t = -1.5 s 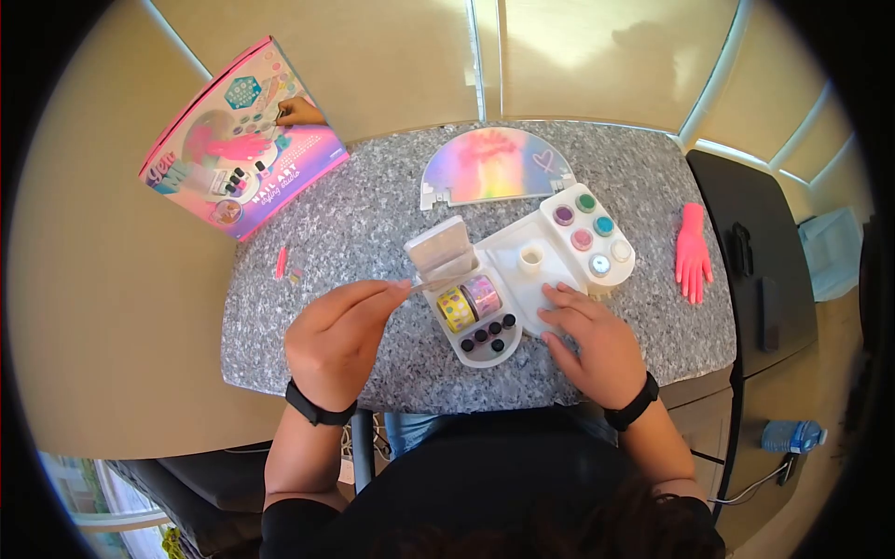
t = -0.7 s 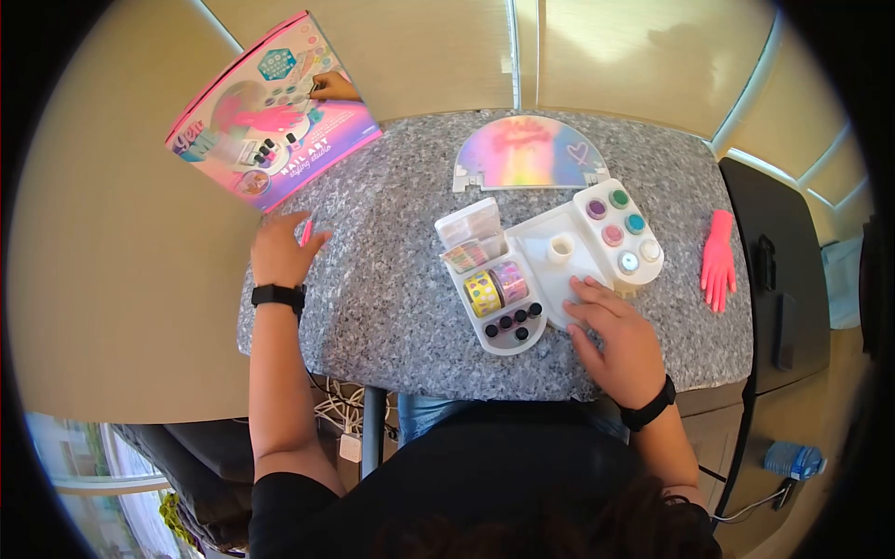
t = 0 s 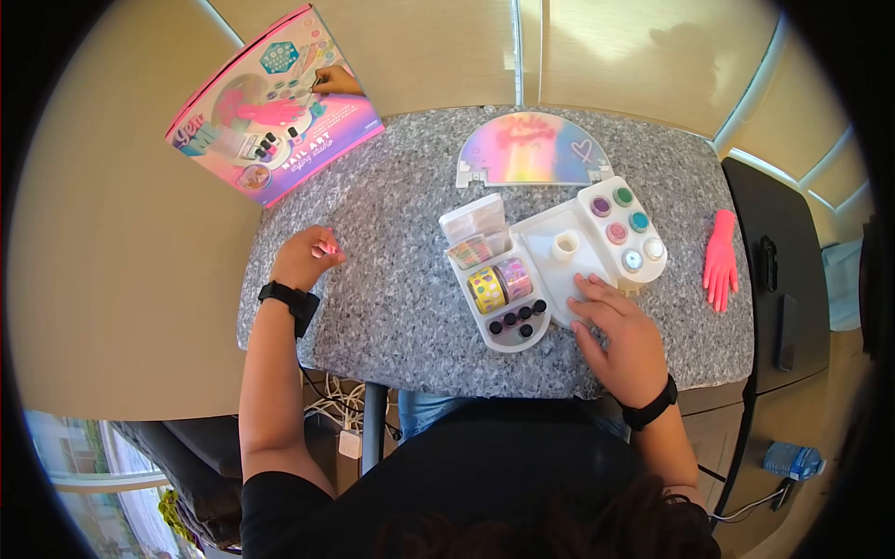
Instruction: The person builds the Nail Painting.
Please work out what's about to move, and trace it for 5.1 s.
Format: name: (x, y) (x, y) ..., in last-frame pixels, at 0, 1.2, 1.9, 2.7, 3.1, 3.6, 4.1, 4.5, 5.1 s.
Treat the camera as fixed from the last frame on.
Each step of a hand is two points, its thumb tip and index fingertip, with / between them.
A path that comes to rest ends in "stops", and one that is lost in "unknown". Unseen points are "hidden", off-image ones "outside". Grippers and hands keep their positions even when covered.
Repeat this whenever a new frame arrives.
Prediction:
small pink tweezers: (327, 249) (518, 297) (521, 283) (518, 285) (521, 285) (515, 292) (509, 260) (505, 241) (508, 236)
small rhinestone strip: hidden hidden (479, 276) (480, 277) (479, 276) (481, 279) (500, 257) hidden hidden
left hand: (340, 256)/(330, 245) (492, 328)/(478, 286) (478, 295)/(464, 261) (481, 294)/(465, 267) (478, 292)/(460, 267) (488, 302)/(471, 271) (482, 302)/(467, 244) (442, 291)/(432, 244) (452, 281)/(437, 238)
right hand: (580, 324)/(577, 302) (539, 299)/(544, 281) (550, 289)/(569, 276) (548, 292)/(573, 285) (553, 291)/(580, 285) (544, 294)/(569, 287) (534, 243)/(578, 216) (524, 230)/(539, 204) (502, 234)/(501, 200)

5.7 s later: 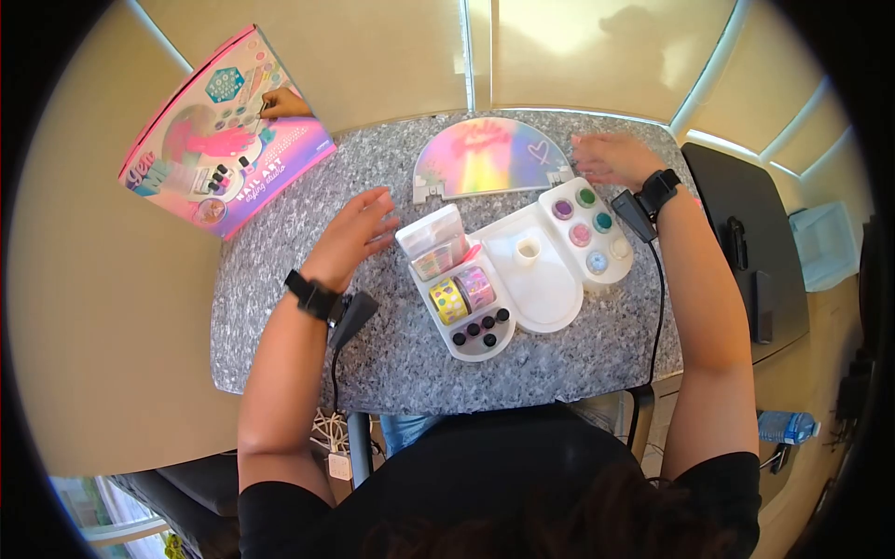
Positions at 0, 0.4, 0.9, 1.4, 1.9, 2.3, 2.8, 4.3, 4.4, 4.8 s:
pink plastic practice hand: (686, 254) (686, 254) (686, 254) (686, 254) (686, 254) (686, 254) (687, 238) (548, 242) (547, 226) (541, 183)
holographic semicircular backdrop panel: (489, 155) (478, 174) (483, 173) (492, 188) (494, 202) (498, 212) (504, 212) (516, 181) (523, 163) (542, 129)
white nail studio organizer base: (529, 274) (529, 274) (529, 274) (529, 274) (529, 274) (529, 274) (529, 274) (544, 267) (542, 252) (544, 213)
left hand: (383, 189)/(385, 187) (409, 193)/(412, 203) (404, 245)/(414, 230) (396, 249)/(409, 234) (400, 269)/(414, 252) (397, 274)/(413, 260) (395, 275)/(413, 257) (418, 316)/(421, 279) (430, 313)/(430, 275) (460, 303)/(456, 266)
right hand: (572, 133)/(577, 138) (566, 146)/(562, 150) (567, 167)/(558, 160) (572, 183)/(567, 171) (571, 195)/(571, 183) (578, 204)/(576, 198) (670, 249)/(695, 207) (555, 289)/(562, 235) (550, 274)/(560, 221) (526, 223)/(553, 184)

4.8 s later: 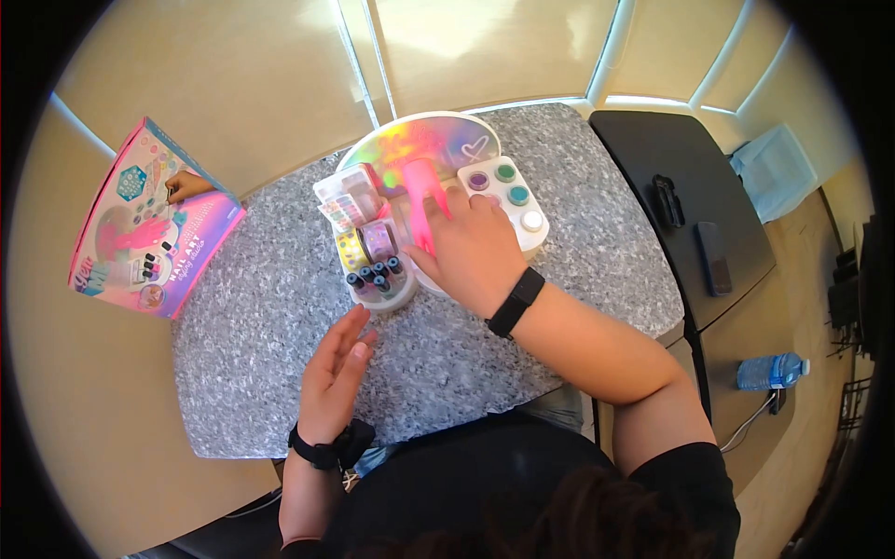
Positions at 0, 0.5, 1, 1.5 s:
left hand: (362, 343)/(357, 306) (258, 291)/(280, 266) (244, 295)/(255, 296) (250, 293)/(261, 293)
right hand: (413, 249)/(432, 201) (533, 176)/(520, 169) (564, 209)/(560, 198) (549, 212)/(548, 199)

